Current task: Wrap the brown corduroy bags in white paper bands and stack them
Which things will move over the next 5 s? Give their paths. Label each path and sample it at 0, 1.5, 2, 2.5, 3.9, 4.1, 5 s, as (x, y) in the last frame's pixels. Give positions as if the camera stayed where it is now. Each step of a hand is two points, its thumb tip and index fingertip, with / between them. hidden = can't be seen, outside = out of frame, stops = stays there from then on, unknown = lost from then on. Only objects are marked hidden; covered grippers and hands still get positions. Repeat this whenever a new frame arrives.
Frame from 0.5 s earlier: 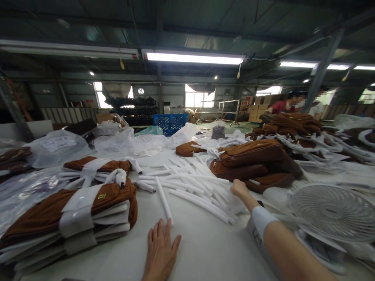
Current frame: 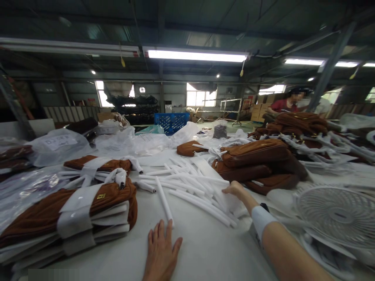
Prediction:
white paper band: (216, 181) (187, 230) outside (153, 270) outside outside (186, 260)
white foam tube: (165, 201) (165, 201) (165, 201) (154, 201) hidden hidden hidden
left hand: (175, 237)/(169, 220) (175, 217)/(178, 212) (141, 244)/(135, 227) (137, 254)/(139, 237) (158, 235)/(159, 220) unknown

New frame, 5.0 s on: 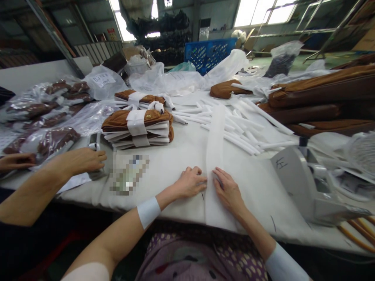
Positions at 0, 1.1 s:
left hand: (206, 188)/(208, 182) (186, 197)/(183, 204)

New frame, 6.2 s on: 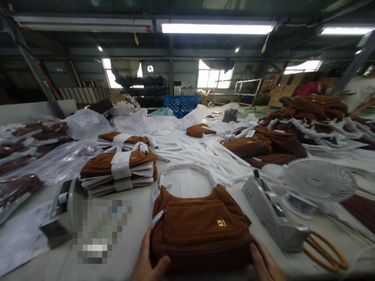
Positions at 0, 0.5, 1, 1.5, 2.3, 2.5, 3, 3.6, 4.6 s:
brown corduroy bag: (200, 230) (193, 213) (193, 219) (192, 204) (194, 218) (195, 219) (193, 214) stops
left hand: (159, 243)/(149, 222) (157, 209)/(148, 202) (141, 215)/(141, 220) (166, 216)/(161, 212) (173, 241)/(164, 228) (183, 242)/(183, 223) (183, 234)/(184, 238) (184, 232)/(182, 237) (149, 214)/(149, 217)

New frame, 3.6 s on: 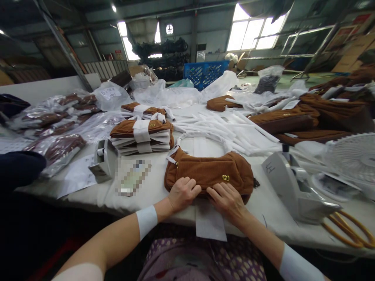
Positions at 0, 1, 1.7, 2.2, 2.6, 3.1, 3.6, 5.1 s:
left hand: (198, 187)/(195, 191) (168, 172)/(168, 175) (183, 181)/(183, 184) (193, 185)/(193, 185) (195, 186)/(193, 179) (191, 188)/(188, 191) (189, 187)/(205, 190) (197, 201)/(201, 190)
right hand: (210, 191)/(208, 191) (207, 186)/(208, 189) (211, 185)/(212, 185) (216, 189)/(214, 190) (210, 199)/(207, 198) (215, 202)/(209, 197) (251, 188)/(245, 188) (211, 184)/(211, 190)

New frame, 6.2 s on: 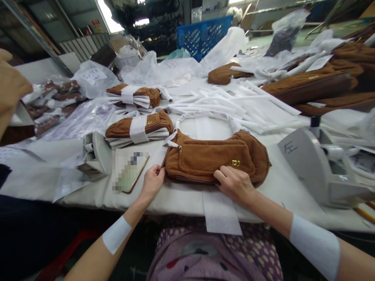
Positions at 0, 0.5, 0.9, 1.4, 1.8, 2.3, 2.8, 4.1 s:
left hand: (167, 167)/(164, 174) (200, 183)/(209, 179) (188, 185)/(204, 185) (201, 182)/(200, 184) (198, 183)/(201, 183) (197, 186)/(202, 185) (228, 185)/(244, 168) (223, 184)/(235, 162)
right hand: (220, 176)/(220, 181) (221, 178)/(222, 182) (248, 181)/(246, 187) (244, 180)/(243, 184) (239, 187)/(246, 188) (210, 176)/(203, 152) (216, 177)/(204, 151) (223, 177)/(208, 151)

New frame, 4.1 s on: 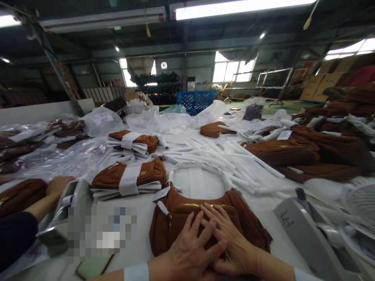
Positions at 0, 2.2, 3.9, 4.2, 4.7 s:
white paper band: (197, 181) (197, 181) (196, 172) (198, 198) (205, 228)
left hand: (217, 274)/(227, 242) (222, 276)/(228, 240) (217, 272)/(222, 237) (218, 279)/(223, 238) (217, 280)/(224, 240)
right hand: (216, 260)/(198, 218) (197, 196)/(199, 205) (193, 170)/(195, 171) (204, 197)/(203, 198) (222, 230)/(205, 218)

